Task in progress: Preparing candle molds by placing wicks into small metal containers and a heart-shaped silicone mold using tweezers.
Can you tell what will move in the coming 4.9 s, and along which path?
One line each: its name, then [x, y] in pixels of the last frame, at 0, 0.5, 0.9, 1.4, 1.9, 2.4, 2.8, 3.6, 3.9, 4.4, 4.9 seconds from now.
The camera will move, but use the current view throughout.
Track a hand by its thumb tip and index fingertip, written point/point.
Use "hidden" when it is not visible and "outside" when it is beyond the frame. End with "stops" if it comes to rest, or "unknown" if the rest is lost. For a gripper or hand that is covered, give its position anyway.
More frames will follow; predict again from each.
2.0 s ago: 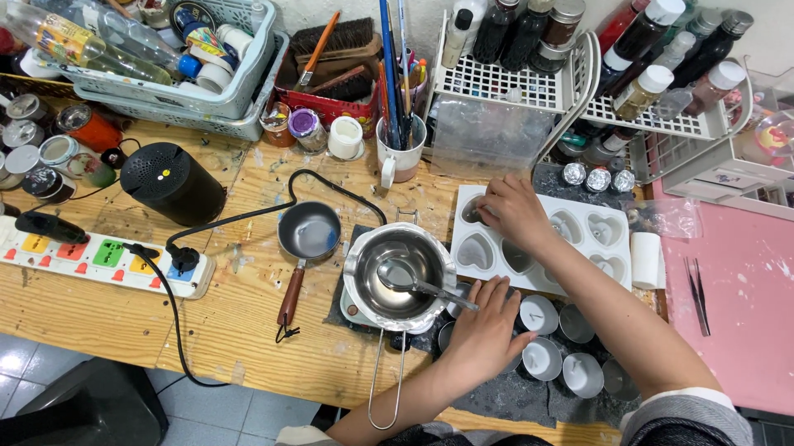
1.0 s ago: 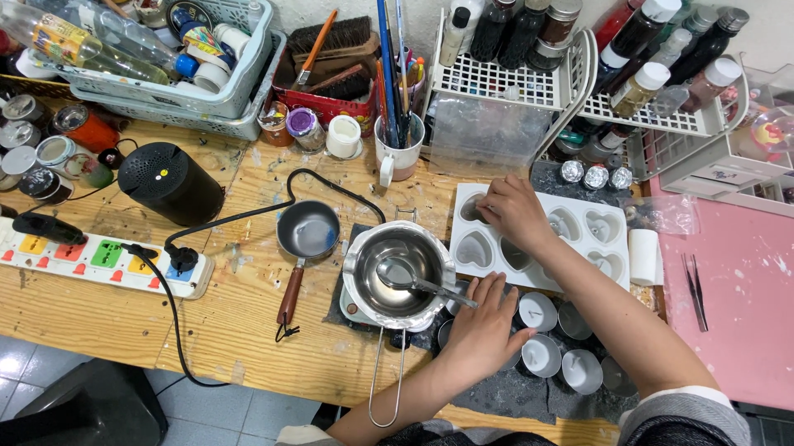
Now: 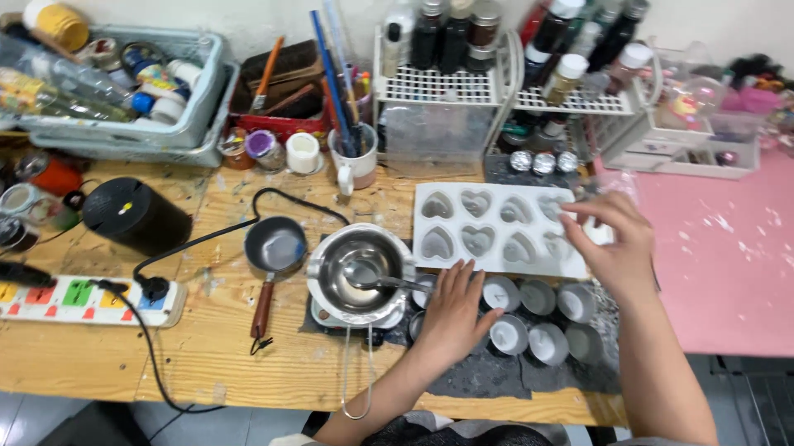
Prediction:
short candle wick with metal tab: hidden hidden hidden [612, 326] [577, 344] [573, 346] [575, 346] [580, 347] [580, 345] [576, 338] [573, 331]
left hand: [500, 312]/[479, 271] [517, 335]/[511, 297] [531, 342]/[530, 307] [571, 362]/[573, 331] [571, 354]/[578, 337] [566, 354]/[569, 340] [567, 357]/[570, 344] [564, 355]/[569, 339] [564, 353]/[569, 339] [561, 346]/[566, 335] [559, 346]/[556, 310]
right hand: [557, 225]/[556, 208] [609, 318]/[613, 308] [601, 332]/[601, 321] [613, 331]/[615, 324] [574, 346]/[578, 341] [576, 350]/[581, 345] [576, 349]/[579, 345] [592, 353]/[595, 344] [590, 350]/[593, 341] [586, 342]/[589, 334] [586, 333]/[589, 326]

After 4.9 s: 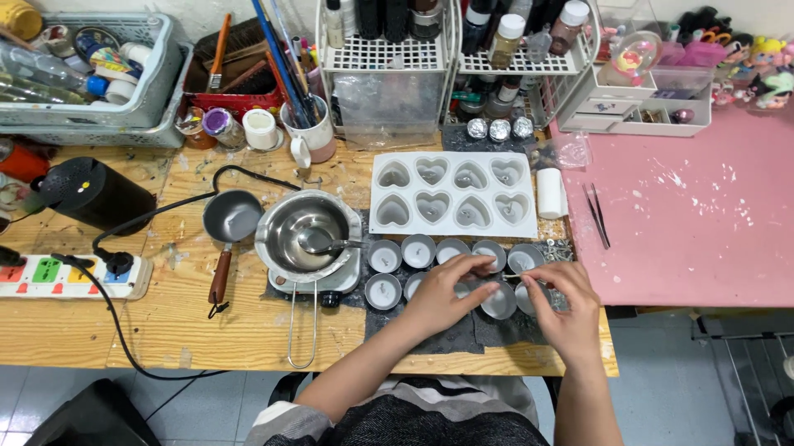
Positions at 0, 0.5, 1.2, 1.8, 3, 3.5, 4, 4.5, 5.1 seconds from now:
short candle wick with metal tab: [512, 276] [405, 213] [390, 212] [388, 211] [390, 210] [395, 214] stops
left hand: [497, 290]/[496, 257] [460, 274]/[428, 240] [450, 265]/[409, 230] [451, 264]/[409, 231] [452, 263]/[410, 229] [451, 264]/[411, 227] [459, 275]/[457, 263] [473, 346]/[473, 345] [480, 306]/[478, 292]
right hand: [526, 278]/[528, 271] [413, 213]/[412, 206] [395, 212]/[395, 206] [400, 215]/[390, 204] [397, 209]/[396, 202] [415, 181]/[409, 173] [561, 247]/[560, 235] [539, 307]/[560, 286] [486, 261]/[490, 255]

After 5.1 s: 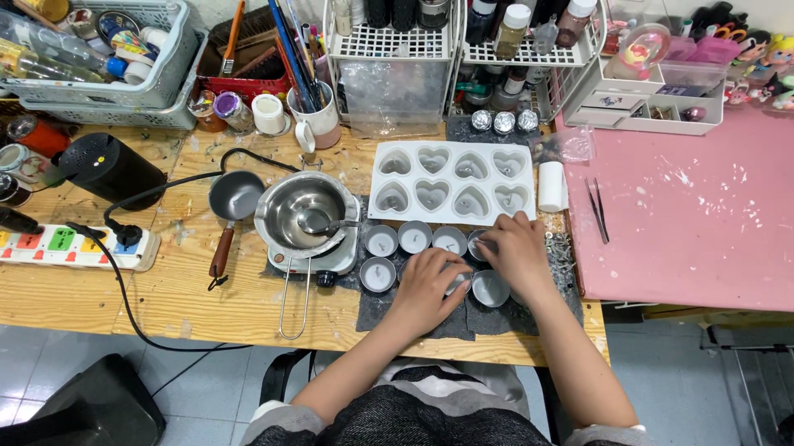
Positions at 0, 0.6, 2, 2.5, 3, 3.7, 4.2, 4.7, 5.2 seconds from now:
black metal tweezers: [597, 211] [597, 211] [609, 237] [589, 234] [524, 252] [516, 253] stops
left hand: [466, 286]/[466, 272] [475, 273]/[473, 257] [483, 265]/[485, 243] [481, 265]/[484, 243] [481, 265]/[484, 242] [484, 247]/[483, 244] stops
right hand: [478, 246]/[482, 240] [477, 247]/[482, 244] [630, 242]/[638, 239] [571, 237]/[577, 237] [522, 256]/[525, 248] [514, 260]/[516, 250] stops

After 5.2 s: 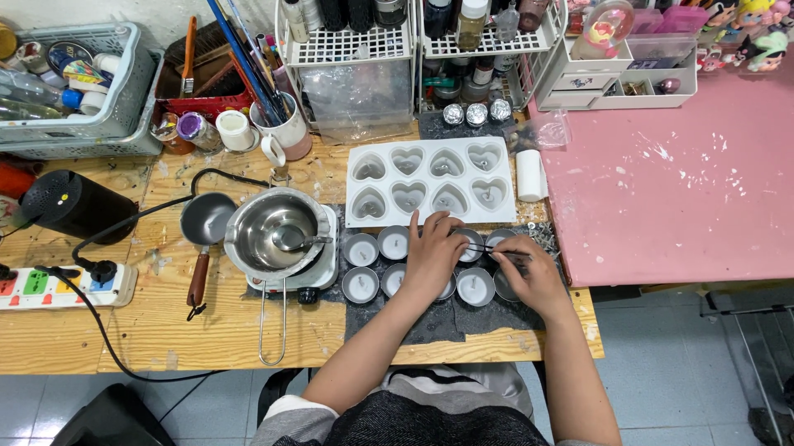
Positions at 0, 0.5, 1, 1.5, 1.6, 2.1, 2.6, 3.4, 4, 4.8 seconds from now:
black metal tweezers: [498, 250] [570, 262] [514, 295] [510, 296] [509, 297] [508, 299] [509, 298] [521, 302] [511, 302] [505, 304]
left hand: [464, 247]/[463, 245] [456, 249]/[459, 240] [474, 309]/[472, 276] [473, 293]/[470, 280] [474, 292]/[471, 281] [471, 290]/[468, 285] [471, 287]/[467, 282] [431, 287]/[430, 275] [451, 289]/[450, 280] [470, 313]/[468, 292]
right hand: [495, 259]/[497, 250] [560, 263]/[570, 254] [515, 299]/[519, 292] [508, 300]/[512, 294] [508, 301]/[511, 294] [505, 302]/[507, 295] [507, 301]/[510, 295] [517, 306]/[521, 300] [508, 305]/[512, 298] [506, 307]/[508, 299]

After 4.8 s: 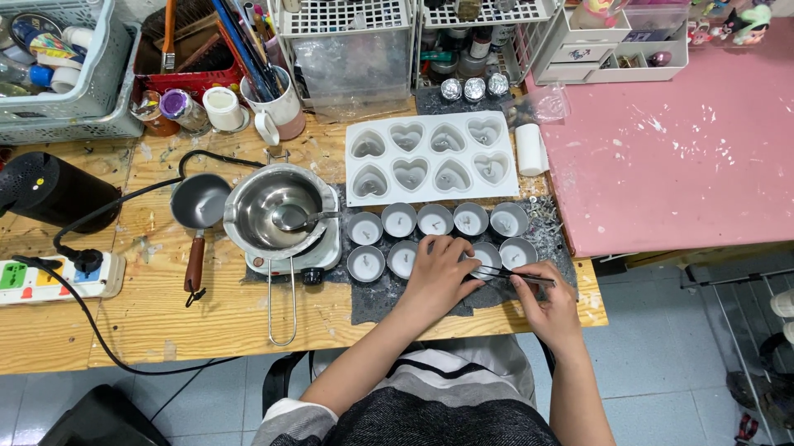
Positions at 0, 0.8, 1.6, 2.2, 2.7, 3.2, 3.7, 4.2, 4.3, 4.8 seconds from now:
black metal tweezers: [514, 276] [516, 274] [537, 227] [536, 222] [538, 223] [561, 230] [414, 234] [379, 220] [377, 220] [383, 210]
left hand: [478, 287]/[475, 267] [479, 285]/[477, 260] [492, 236]/[499, 217] [489, 238]/[499, 216] [490, 237]/[496, 217] [452, 297]/[462, 275] [373, 294]/[355, 260] [378, 274]/[357, 252] [377, 275]/[360, 255] [376, 275]/[360, 258]
right hand: [514, 279]/[516, 272] [515, 281]/[519, 272] [540, 234]/[540, 224] [540, 226]/[541, 218] [541, 227]/[542, 220] [553, 233]/[558, 225] [411, 237]/[410, 225] [384, 225]/[380, 218] [380, 223]/[379, 216] [388, 214]/[383, 205]

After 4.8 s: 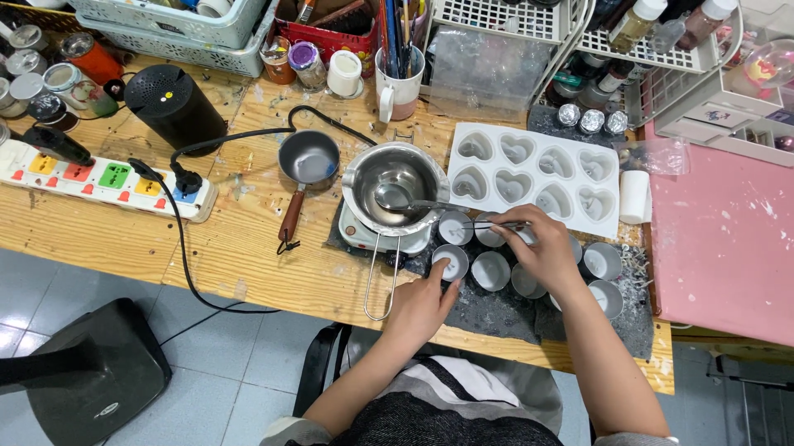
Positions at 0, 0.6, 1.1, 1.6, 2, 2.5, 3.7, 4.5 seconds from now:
black metal tweezers: [493, 225] [482, 225] [482, 224] [497, 223] [547, 242] [497, 237] [488, 223] [522, 223]
left hand: [458, 285]/[442, 262] [457, 285]/[444, 262] [457, 286]/[445, 262] [458, 285]/[444, 258] [458, 290]/[452, 276] [458, 291]/[449, 270] [456, 293]/[447, 270] [458, 278]/[452, 265]
right hand: [496, 230]/[495, 220] [483, 230]/[481, 222] [486, 229]/[481, 219] [501, 231]/[501, 221] [549, 249]/[551, 238] [505, 243]/[504, 232] [491, 227]/[490, 220] [521, 229]/[524, 217]

